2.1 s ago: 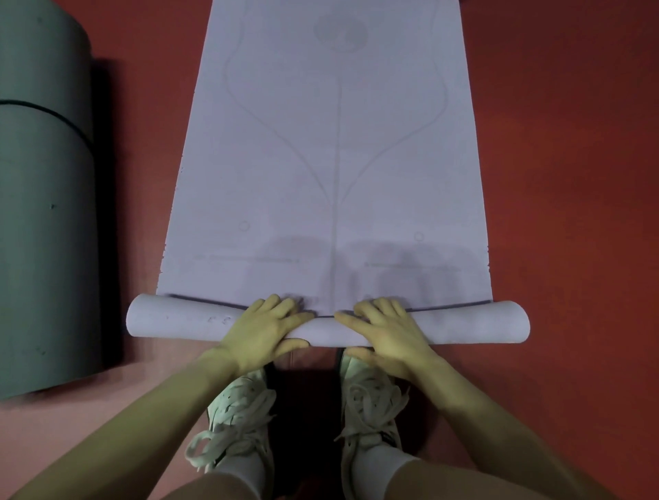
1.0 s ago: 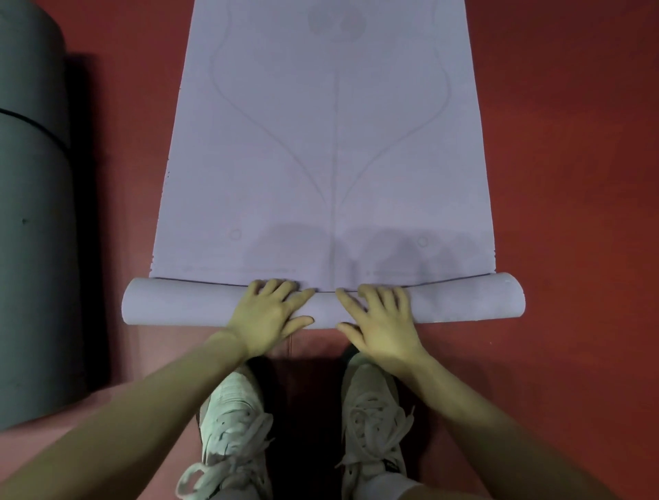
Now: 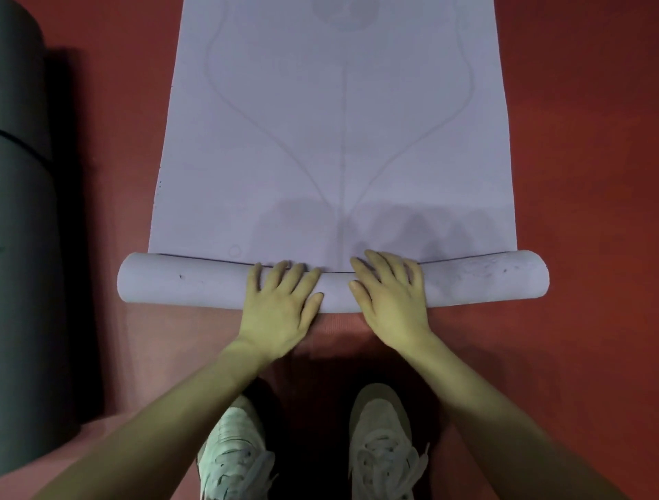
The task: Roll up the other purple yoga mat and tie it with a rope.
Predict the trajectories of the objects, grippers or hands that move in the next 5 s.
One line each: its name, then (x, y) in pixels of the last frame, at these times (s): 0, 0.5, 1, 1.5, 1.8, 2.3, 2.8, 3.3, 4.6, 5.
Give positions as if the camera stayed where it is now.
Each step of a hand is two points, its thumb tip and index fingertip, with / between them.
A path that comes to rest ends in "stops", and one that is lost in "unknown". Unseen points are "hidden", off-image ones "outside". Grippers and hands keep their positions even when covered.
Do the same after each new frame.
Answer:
purple yoga mat: (336, 163) (333, 132) (337, 113) (338, 104) (338, 134) (337, 173) (343, 153) (341, 120) (338, 108) (338, 182)
left hand: (315, 291)/(311, 268) (314, 277)/(307, 243) (316, 251)/(307, 210) (315, 240)/(315, 203) (316, 289)/(317, 250) (314, 348)/(320, 297) (303, 296)/(289, 268) (304, 240)/(294, 218) (309, 256)/(294, 209) (312, 341)/(311, 282)
right hand: (358, 278)/(360, 260) (352, 250)/(354, 236) (344, 255)/(354, 211) (350, 242)/(354, 210) (351, 287)/(354, 256) (349, 341)/(349, 303) (345, 266)/(344, 253) (348, 231)/(352, 214) (342, 263)/(341, 206) (346, 343)/(343, 288)

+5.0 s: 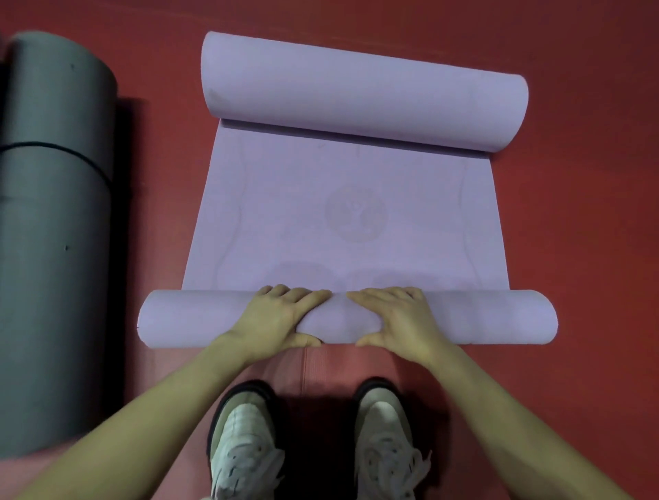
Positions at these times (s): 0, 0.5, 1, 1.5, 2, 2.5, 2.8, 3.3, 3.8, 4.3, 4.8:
purple yoga mat: (352, 206) (353, 198) (354, 178) (355, 162) (356, 154) (355, 190) (357, 233) (357, 230) (357, 218) (358, 217) (363, 267)
left hand: (327, 339)/(325, 291) (323, 289)/(312, 266) (316, 243)/(303, 232) (322, 226)/(311, 213) (326, 243)/(318, 191) (332, 280)/(320, 237) (331, 331)/(322, 279) (325, 288)/(313, 263) (327, 254)/(323, 230) (319, 284)/(324, 224) (333, 328)/(329, 283)
right hand: (355, 347)/(352, 299) (353, 285)/(358, 263) (353, 268)/(364, 239) (346, 263)/(359, 215) (351, 253)/(351, 193) (352, 296)/(352, 241) (352, 336)/(354, 286) (357, 296)/(362, 264) (351, 266)/(364, 232) (360, 283)/(361, 225) (366, 344)/(366, 285)

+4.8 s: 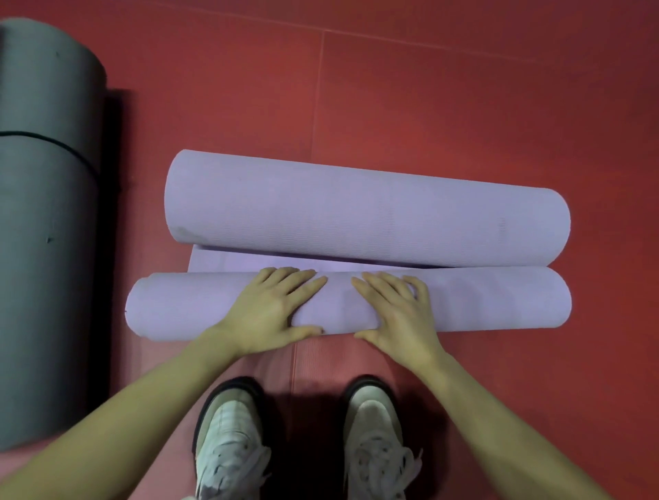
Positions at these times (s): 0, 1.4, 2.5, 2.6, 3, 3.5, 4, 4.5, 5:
purple yoga mat: (354, 263) (354, 196) (351, 176) (350, 179) (350, 200) (350, 266) (351, 242) (349, 211) (348, 186)
left hand: (322, 325)/(320, 279) (348, 169)/(335, 154) (336, 207)/(325, 185) (327, 236)/(321, 189) (308, 281)/(313, 220) (333, 305)/(321, 276) (344, 224)/(322, 203) (343, 186)/(327, 161) (338, 159)/(320, 143)
right hand: (356, 341)/(358, 282) (347, 239)/(368, 218) (346, 231)/(360, 180) (356, 249)/(360, 181) (358, 270)/(361, 211) (363, 349)/(359, 279) (364, 294)/(368, 257) (366, 225)/(373, 214) (361, 194)/(371, 187)

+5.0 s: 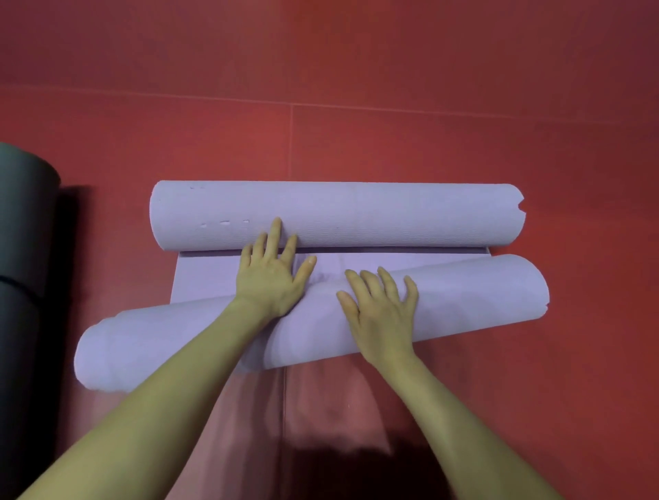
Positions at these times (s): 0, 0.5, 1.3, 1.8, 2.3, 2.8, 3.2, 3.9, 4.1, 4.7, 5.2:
purple yoga mat: (327, 280) (318, 262) (322, 259) (322, 322) (322, 371) (317, 344) (312, 318) (317, 324) (319, 318) (317, 285) (314, 260)
left hand: (313, 256)/(293, 233) (312, 266)/(297, 231) (298, 342)/(289, 263) (297, 406)/(290, 331) (298, 385)/(310, 331) (313, 298)/(312, 269) (317, 271)/(312, 245) (321, 330)/(311, 297) (313, 337)/(296, 319) (300, 250)/(284, 217) (300, 257)/(288, 236)
right hand: (342, 291)/(353, 277) (330, 234)/(336, 214) (347, 324)/(343, 250) (340, 411)/(341, 331) (337, 458)/(344, 372) (345, 374)/(358, 345) (334, 310)/(350, 271) (350, 297)/(368, 264) (344, 278)/(361, 248) (345, 259)/(367, 229) (336, 230)/(358, 205)

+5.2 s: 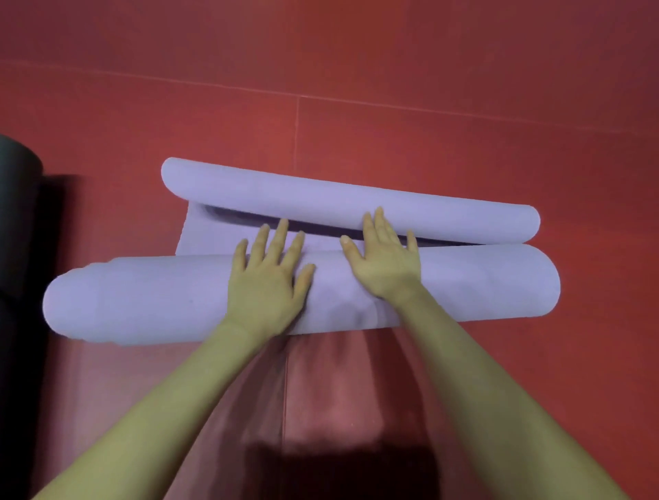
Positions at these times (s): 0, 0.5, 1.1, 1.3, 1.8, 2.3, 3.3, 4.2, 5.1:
purple yoga mat: (321, 268) (319, 253) (322, 247) (324, 274) (325, 398) (323, 387) (322, 323) (325, 285) (335, 403)
left hand: (307, 266)/(294, 241) (306, 224)/(296, 195) (294, 317)/(294, 234) (296, 341)/(294, 259) (300, 473)/(291, 374) (309, 399)/(293, 362) (316, 318)/(298, 290) (303, 340)/(295, 252) (314, 448)/(289, 363)
right hand: (346, 237)/(370, 210) (348, 288)/(363, 241) (353, 310)/(359, 234) (353, 344)/(359, 265) (358, 488)/(365, 378) (353, 334)/(363, 298) (356, 275)/(371, 265) (352, 332)/(358, 247) (368, 448)/(359, 369)

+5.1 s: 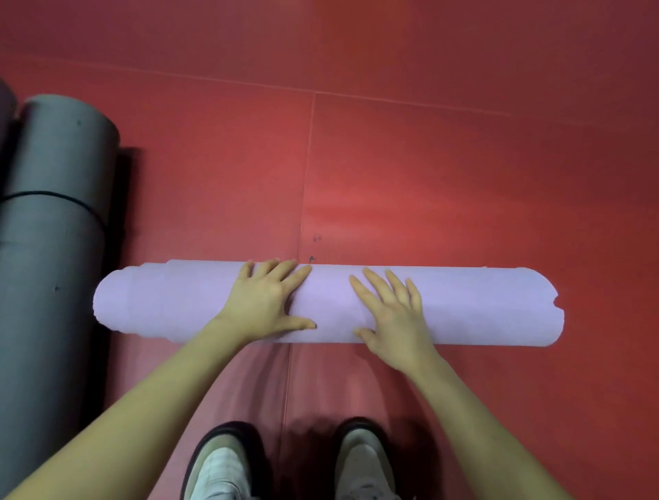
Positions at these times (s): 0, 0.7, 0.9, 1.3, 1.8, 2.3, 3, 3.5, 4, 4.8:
purple yoga mat: (332, 303) (338, 306) (311, 309) (291, 318) (255, 345) (254, 360) (283, 354) (213, 272) hidden hidden
black rope: hidden hidden hidden outside outside outside (97, 390) outside hidden hidden
left hand: (314, 326)/(298, 278) (150, 332)/(138, 305) (137, 343)/(135, 316) (104, 359)/(96, 323) outside outside (25, 423)/(45, 396) outside unknown
right hand: (356, 337)/(351, 280) (204, 336)/(190, 260) (185, 346)/(169, 262) (168, 357)/(138, 286) (133, 399)/(111, 335) (148, 407)/(124, 349) (147, 395)/(114, 315) (1, 253)/outside unknown

